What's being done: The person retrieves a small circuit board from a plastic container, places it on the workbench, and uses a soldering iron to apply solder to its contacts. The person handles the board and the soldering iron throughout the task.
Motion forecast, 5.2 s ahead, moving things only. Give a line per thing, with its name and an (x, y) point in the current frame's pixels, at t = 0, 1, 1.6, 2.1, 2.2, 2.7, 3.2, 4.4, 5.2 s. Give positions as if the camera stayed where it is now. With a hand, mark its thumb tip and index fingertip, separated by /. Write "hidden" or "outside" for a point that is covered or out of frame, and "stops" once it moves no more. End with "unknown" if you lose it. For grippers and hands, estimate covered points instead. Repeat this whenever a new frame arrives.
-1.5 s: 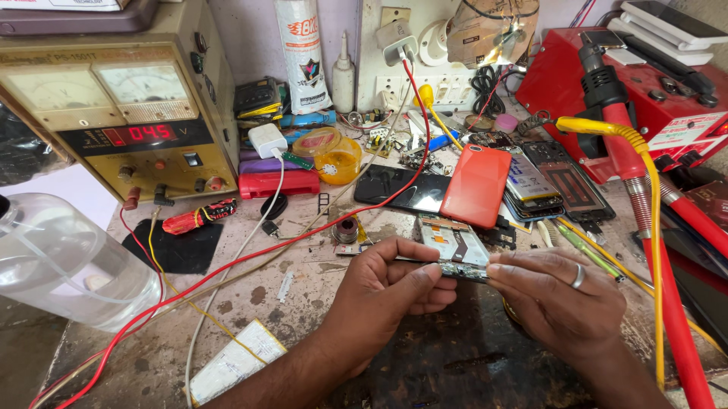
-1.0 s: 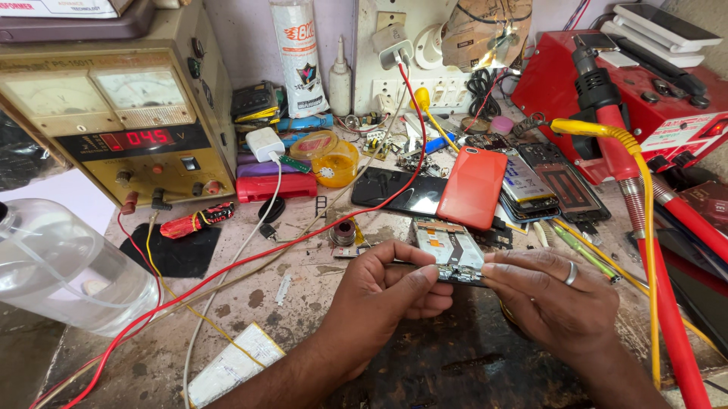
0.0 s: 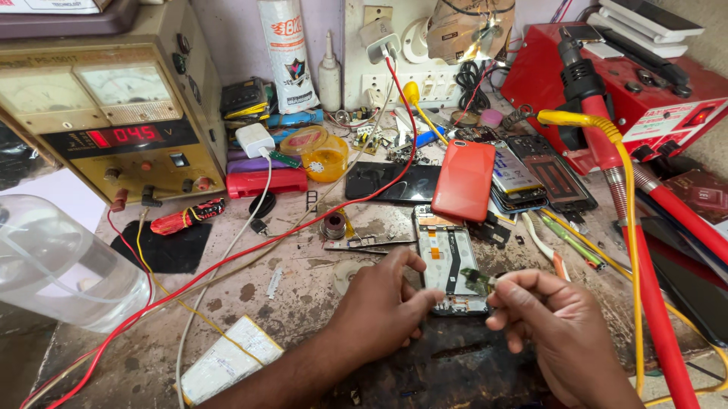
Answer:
opened smartphone chassis: (448, 260) (448, 237) stops
small green circuit board: (478, 281) (411, 266) (431, 276) (439, 280) (439, 280) (445, 282) (458, 304) (451, 294) (435, 284)
left hand: (438, 298)/(420, 275) (406, 266)/(415, 260) (424, 274)/(436, 258) (428, 281)/(443, 257) (425, 279)/(441, 257) (423, 268)/(431, 264) (437, 307)/(450, 286) (434, 298)/(444, 276) (429, 291)/(428, 298)
right hand: (510, 289)/(497, 291) (450, 286)/(455, 259) (456, 288)/(447, 274) (468, 291)/(467, 279) (468, 291)/(462, 279) (455, 297)/(457, 274) (482, 311)/(487, 291) (469, 305)/(480, 292) (472, 295)/(462, 286)

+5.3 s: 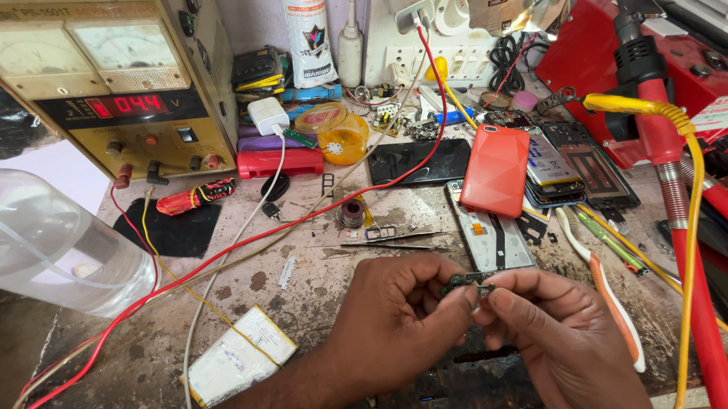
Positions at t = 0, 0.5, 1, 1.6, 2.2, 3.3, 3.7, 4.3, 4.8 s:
small green circuit board: (470, 285) (501, 304) (495, 299) (471, 287) (470, 288) (477, 291) (475, 282) (475, 282) (480, 289)
left hand: (470, 296)/(465, 303) (485, 312)/(502, 282) (462, 329)/(494, 274) (478, 306)/(479, 279) (479, 303)/(478, 288) (481, 303)/(483, 289) (475, 298)/(481, 272) (472, 302)/(476, 255) (480, 305)/(481, 275)
right hand: (510, 298)/(495, 287) (517, 313)/(520, 296) (523, 324)/(529, 303) (508, 302)/(522, 285) (506, 302)/(536, 278) (509, 309)/(536, 266) (504, 303)/(512, 275) (499, 301)/(502, 279) (502, 302)/(508, 285)

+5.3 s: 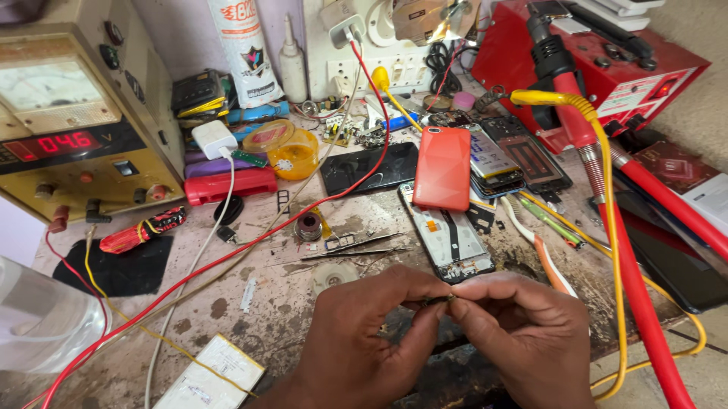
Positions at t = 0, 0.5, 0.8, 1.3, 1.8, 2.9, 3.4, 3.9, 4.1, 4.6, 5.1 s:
small green circuit board: (439, 299) (446, 298) (472, 284) (472, 282) (463, 286) (484, 279) (477, 292) (474, 292) (465, 284) (467, 293) (470, 303)
left hand: (436, 312)/(440, 291) (447, 320)/(445, 268) (470, 311)/(465, 242) (464, 300)/(468, 275) (456, 301)/(464, 278) (462, 307)/(466, 290) (449, 305)/(463, 286) (457, 305)/(459, 247) (452, 300)/(453, 246) (455, 309)/(450, 240) (460, 318)/(449, 245)
right hand: (461, 308)/(460, 289) (468, 311)/(466, 294) (488, 298)/(489, 281) (489, 303)/(490, 281) (480, 306)/(477, 293) (486, 300)/(490, 300) (488, 308)/(498, 273) (478, 309)/(489, 302) (468, 304)/(477, 301) (479, 309)/(504, 271) (487, 315)/(509, 281)

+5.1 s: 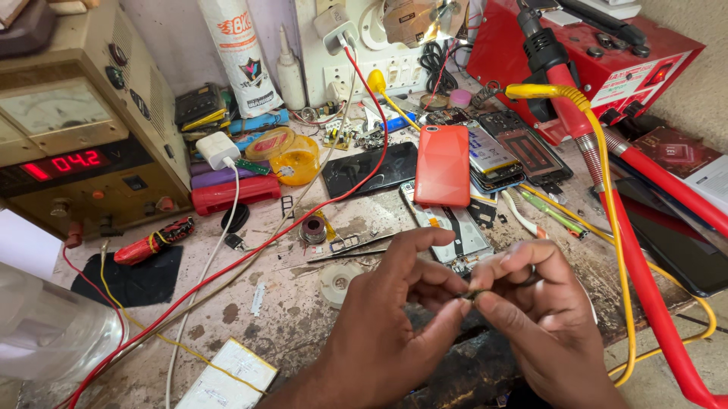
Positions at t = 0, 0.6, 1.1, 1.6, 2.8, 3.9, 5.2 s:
small green circuit board: (471, 295) (456, 284) (463, 269) (466, 272) (456, 271) (447, 265) (408, 297)
left hand: (461, 310)/(446, 240) (464, 300)/(443, 229) (453, 290)/(434, 235) (455, 290)/(440, 244) (442, 281)/(414, 279) (436, 275)/(416, 261) (405, 283)/(407, 277)
right hand: (489, 308)/(508, 273) (485, 302)/(489, 281) (479, 299)/(490, 274) (478, 299)/(482, 261) (467, 292)/(465, 264) (467, 276)/(455, 257) (456, 302)/(457, 276)

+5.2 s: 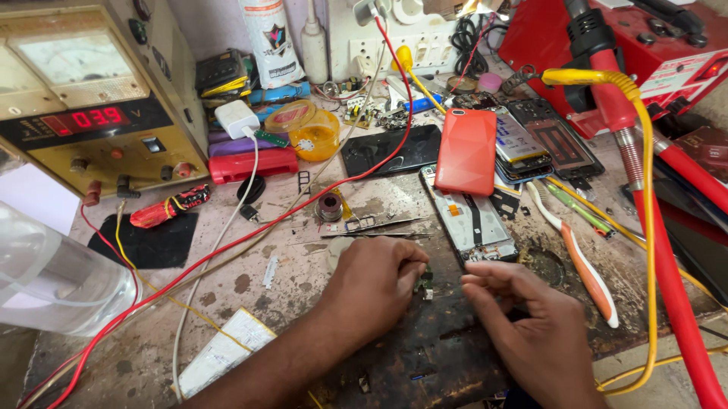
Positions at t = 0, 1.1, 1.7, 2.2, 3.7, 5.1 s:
small spool of solder wire: (330, 207) (333, 209) (382, 235) (439, 265) (418, 260) (404, 254)
round tin of flux: (544, 268) (544, 268) (544, 269) (496, 263) (504, 274) (502, 272)
left hand: (422, 267)/(424, 262) (327, 220)/(337, 199) (421, 234)/(438, 220) (455, 267)/(447, 260) (455, 260)/(446, 256) (435, 249)/(427, 247)
right hand: (473, 291)/(477, 266) (541, 284)/(544, 274) (520, 281)/(558, 239) (472, 292)/(524, 236) (468, 297)/(532, 255) (468, 303)/(511, 251)

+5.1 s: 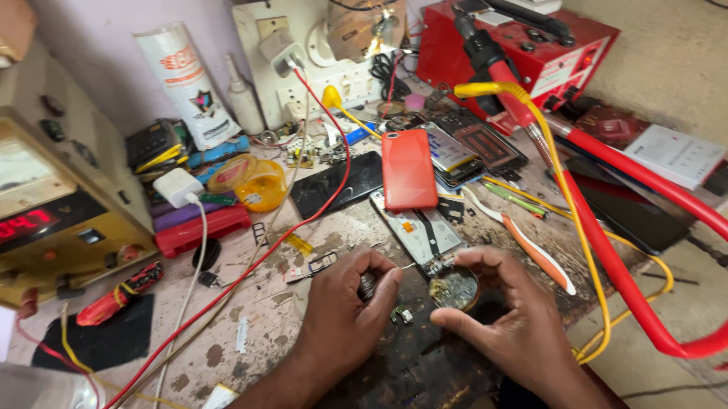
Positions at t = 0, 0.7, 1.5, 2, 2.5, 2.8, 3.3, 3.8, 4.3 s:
small green circuit board: (402, 316) (402, 322) (395, 331) stops
small spool of solder wire: (367, 285) (363, 289) (367, 313) (369, 328) (363, 274) (367, 294) (377, 299) stops
round tin of flux: (453, 287) (456, 305) (462, 334) stops
yellow soldering iron: (470, 90) (470, 90) (470, 90) (470, 90) (470, 90) (470, 90) (470, 90) (451, 99) (562, 316)
left hand: (394, 274)/(387, 273) (391, 285)/(383, 280) (400, 361)/(389, 361) (392, 328)/(388, 324) (385, 269)/(378, 265) (393, 288)/(385, 286) (394, 298)/(392, 294) (394, 304)/(390, 298) (394, 298)/(388, 293)
right hand: (437, 318)/(464, 259) (412, 323)/(417, 306) (429, 338)/(439, 330) (445, 371)/(452, 368) (663, 322)/(631, 321) (587, 140)/(571, 134) (497, 96)/(505, 89) (492, 66)/(497, 72) (586, 323)/(612, 312)

